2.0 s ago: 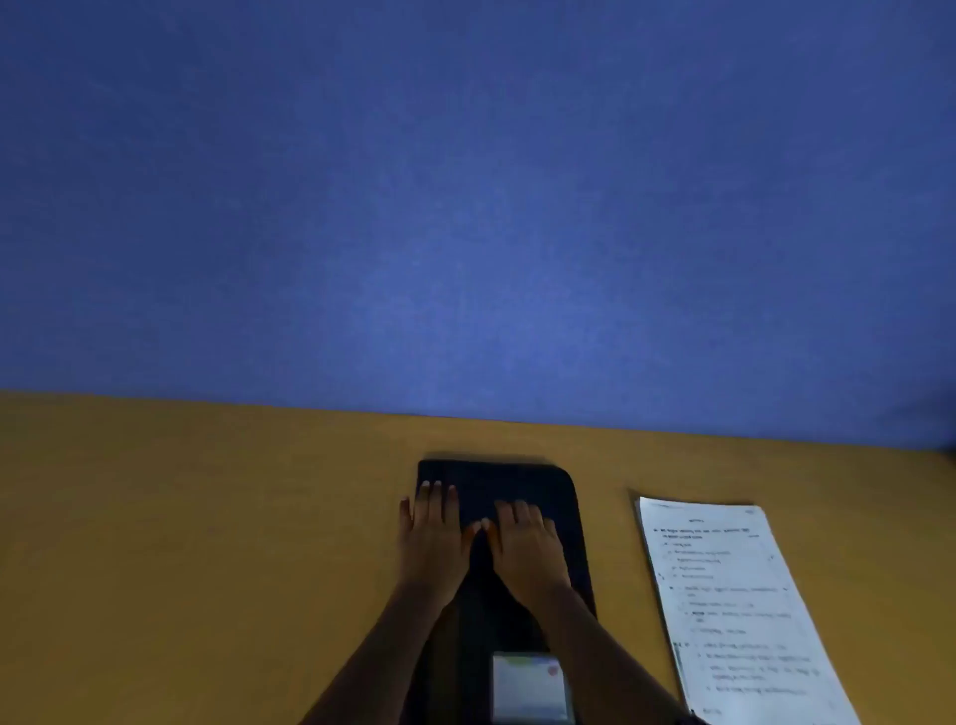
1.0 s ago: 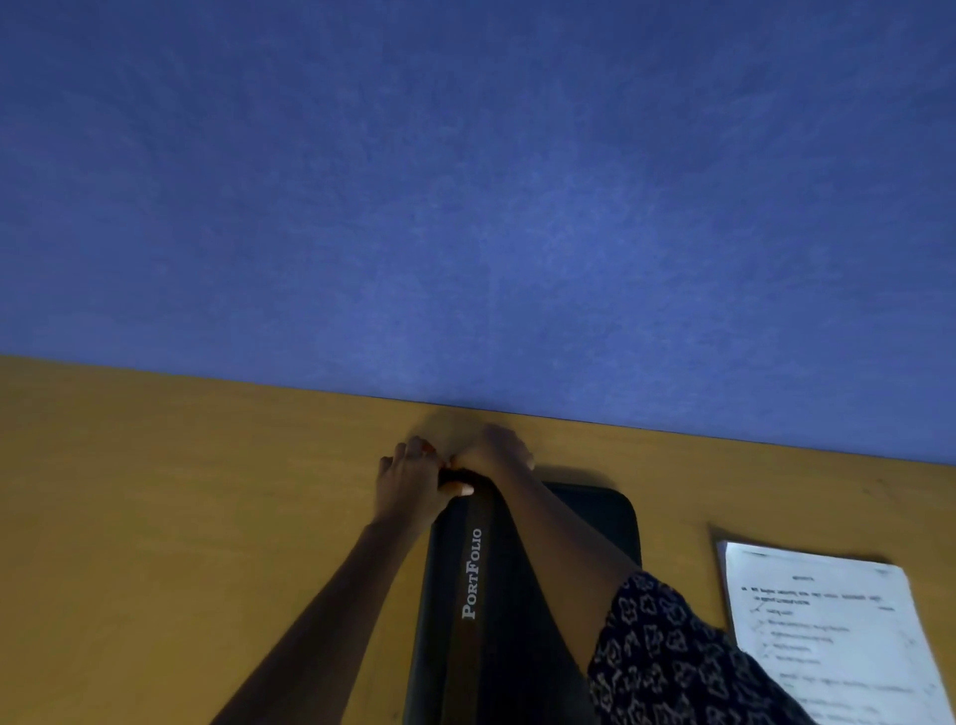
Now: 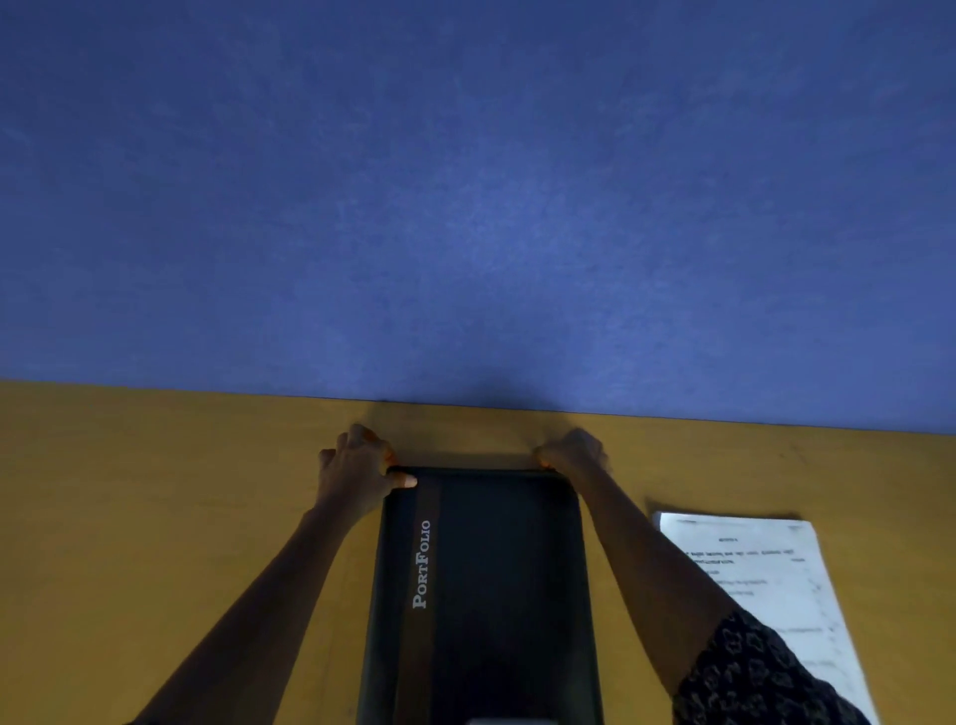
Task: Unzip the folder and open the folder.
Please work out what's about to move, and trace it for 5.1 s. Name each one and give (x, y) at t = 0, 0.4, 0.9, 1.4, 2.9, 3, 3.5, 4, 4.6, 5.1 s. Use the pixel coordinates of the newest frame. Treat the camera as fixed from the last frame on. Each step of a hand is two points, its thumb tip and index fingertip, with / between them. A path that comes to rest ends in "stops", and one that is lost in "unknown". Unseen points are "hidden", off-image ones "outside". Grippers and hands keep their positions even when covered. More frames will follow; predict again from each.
black zippered portfolio folder: (482, 620) (480, 617) (483, 612) (486, 622) (480, 670) (480, 675) (479, 670) (477, 668) (480, 681) (484, 702)
left hand: (412, 480)/(384, 458) (450, 472)/(446, 447) (536, 472)/(528, 467) (533, 471)/(527, 464) outside/(488, 705) outside/(487, 707) outside outside outside outside
right hand: (541, 460)/(562, 452) (588, 470)/(572, 464) (587, 490)/(577, 481) (604, 615)/(599, 609) outside outside outside outside outside outside

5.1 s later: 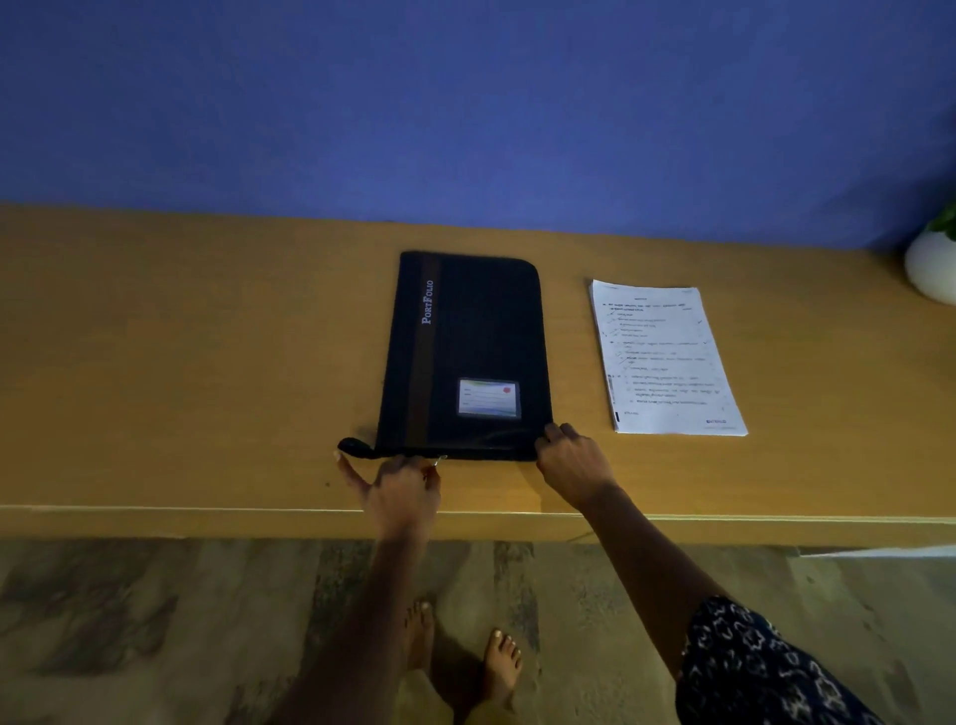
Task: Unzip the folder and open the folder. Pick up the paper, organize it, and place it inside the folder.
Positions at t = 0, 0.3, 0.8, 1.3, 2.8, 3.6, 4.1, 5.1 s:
black zippered portfolio folder: (466, 353) (461, 353) (462, 353) (464, 355) (369, 355) (377, 361) (371, 354) (371, 354)
left hand: (426, 477)/(423, 481) (360, 471)/(359, 480) (343, 467)/(320, 469) (374, 432)/(375, 417) (178, 359)/(172, 358) (206, 421)/(196, 384) (294, 373)/(276, 332) (607, 360)/(588, 354)
right hand: (541, 465)/(540, 447) (534, 464)/(535, 448) (535, 462)/(534, 441) (540, 421)/(537, 430) (396, 404)/(402, 373) (414, 417)/(421, 383) (442, 414)/(453, 381) (703, 394)/(727, 382)

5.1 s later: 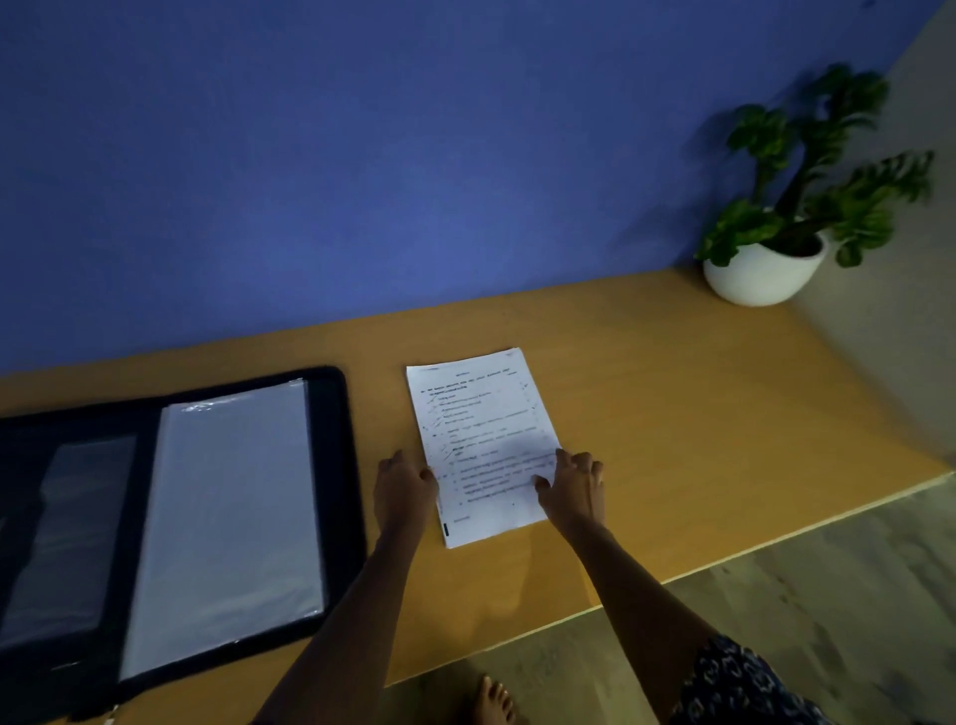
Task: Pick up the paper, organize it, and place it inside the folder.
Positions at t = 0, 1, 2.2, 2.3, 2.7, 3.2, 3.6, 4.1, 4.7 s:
stack of printed papers: (485, 444) (491, 440) (468, 382) (465, 389) (445, 400) (465, 404) (471, 425) (483, 420) (469, 422)
left hand: (423, 470)/(406, 465) (455, 452)/(441, 448) (414, 397)/(412, 383) (408, 404)/(404, 395) (409, 435)/(413, 427) (385, 451)/(391, 442) (368, 426)/(371, 419) (381, 432)/(383, 407) (369, 424)/(367, 418)
right hand: (536, 478)/(561, 454) (551, 458)/(551, 448) (537, 396)/(533, 389) (539, 389)/(531, 388) (518, 421)/(511, 413) (529, 426)/(518, 416) (547, 428)/(530, 418) (559, 432)/(546, 414) (546, 428)/(534, 424)

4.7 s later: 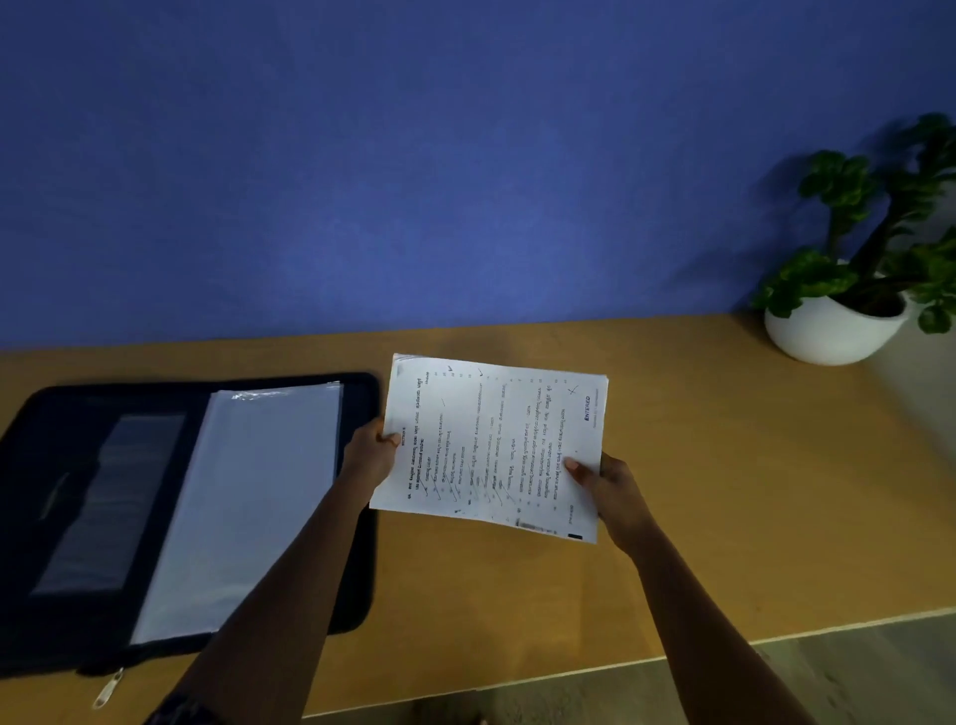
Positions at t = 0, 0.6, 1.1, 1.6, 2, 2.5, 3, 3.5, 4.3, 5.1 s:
black zippered portfolio folder: (161, 513) (162, 512) (162, 513) (162, 510) (169, 509) (180, 502) stops
stack of printed papers: (491, 445) (531, 443) (514, 460) (496, 467) (479, 509) (434, 566) (439, 595) (462, 588) (448, 575) (357, 563)
left hand: (394, 434)/(393, 428) (391, 465)/(340, 441) (375, 503)/(357, 466) (324, 652)/(332, 587) outside/(260, 688) outside (201, 697)/(192, 664) (249, 642)/(245, 635) (228, 637)/(215, 610) (247, 638)/(215, 582)
right hand: (569, 463)/(558, 457) (590, 481)/(583, 476) (576, 493)/(569, 486) (549, 514)/(549, 503) (519, 578)/(527, 564) (466, 644)/(483, 628) (470, 689)/(491, 670) (497, 684)/(511, 665) (492, 653)/(500, 640) (417, 617)/(419, 605)

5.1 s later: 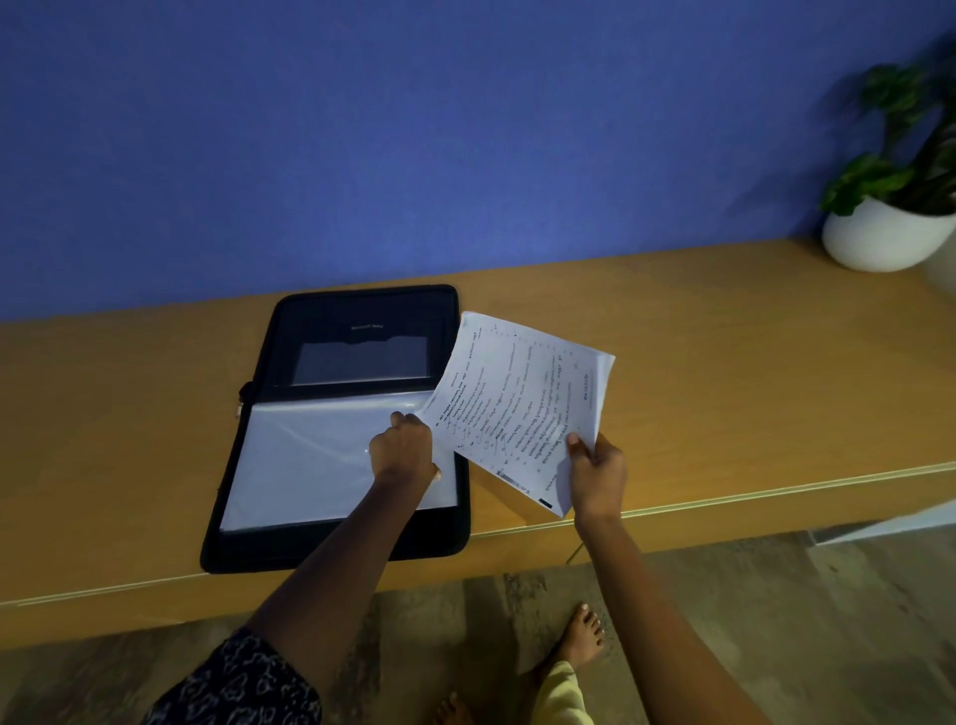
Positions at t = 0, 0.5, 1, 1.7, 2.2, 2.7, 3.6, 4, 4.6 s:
stack of printed papers: (518, 407) (543, 387) (491, 413) (512, 461) (517, 466) (510, 439) (505, 450) (501, 454) (429, 451)
left hand: (433, 473)/(404, 435) (431, 476)/(401, 435) (430, 471)/(406, 433) (453, 489)/(431, 449) (437, 431)/(420, 413) (422, 382)/(419, 388) (422, 486)/(408, 494) (437, 486)/(425, 490) (429, 484)/(419, 489)
right hand: (572, 438)/(568, 436) (601, 423)/(591, 419) (555, 430)/(546, 424) (571, 491)/(567, 486) (580, 498)/(573, 497) (583, 456)/(575, 456) (568, 462)/(562, 453) (573, 477)/(567, 462) (508, 468)/(504, 454)

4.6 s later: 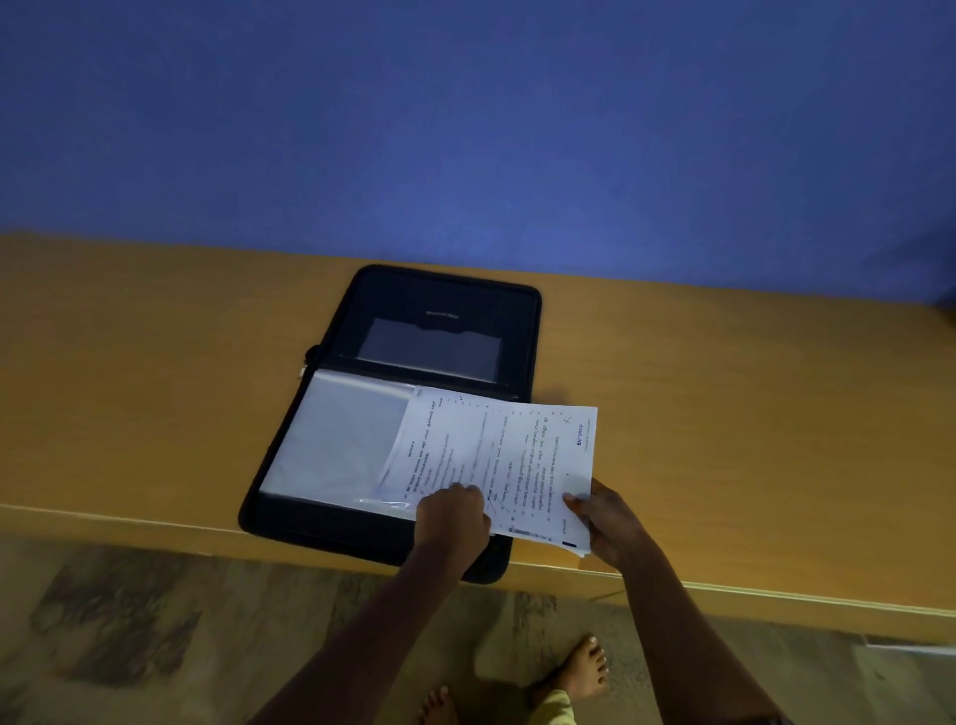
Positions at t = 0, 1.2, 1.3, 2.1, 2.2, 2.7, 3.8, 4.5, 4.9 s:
stack of printed papers: (485, 463) (372, 447) (373, 447) (371, 453) (371, 453) (371, 453) (370, 444) (367, 453) (366, 452)
left hand: (481, 502)/(469, 503) (456, 522)/(449, 520) (456, 523)/(448, 519) (324, 507)/(309, 503) (298, 508)/(281, 493) (279, 510)/(247, 496) stops
right hand: (566, 502)/(563, 484) (466, 487)/(456, 494) (466, 486)/(458, 492) (474, 557)/(470, 560) (482, 557)/(479, 549) (455, 521)/(468, 514) (463, 495)/(465, 497) (481, 528)/(471, 514) (444, 518)/(453, 528)

